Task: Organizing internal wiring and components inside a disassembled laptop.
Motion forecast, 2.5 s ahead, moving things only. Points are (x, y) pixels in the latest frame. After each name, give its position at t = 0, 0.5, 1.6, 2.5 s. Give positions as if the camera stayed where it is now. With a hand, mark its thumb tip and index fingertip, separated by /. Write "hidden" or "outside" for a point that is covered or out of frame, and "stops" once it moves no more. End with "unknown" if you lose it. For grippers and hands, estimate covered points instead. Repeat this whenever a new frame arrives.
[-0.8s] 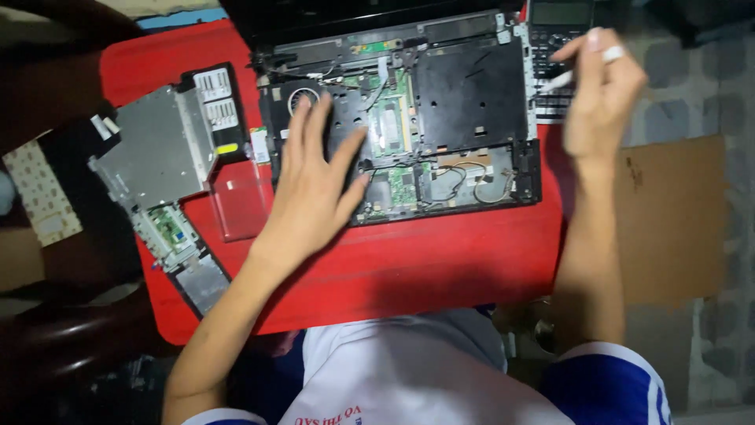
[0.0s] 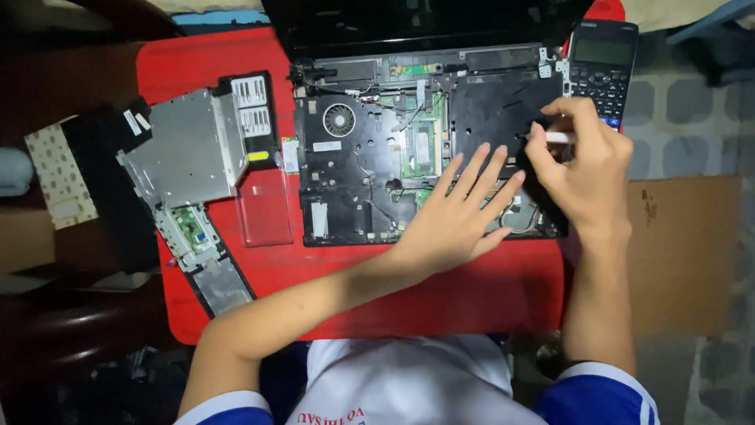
small white screwdriver: (559, 138) (541, 134) (550, 136) (538, 135)
left hand: (512, 229)/(521, 174) (518, 247)/(516, 176) (500, 220)/(520, 193) (519, 252)/(521, 183)
right hand: (541, 124)/(549, 115) (527, 130)/(523, 109) (527, 122)/(533, 111) (527, 126)/(527, 128)

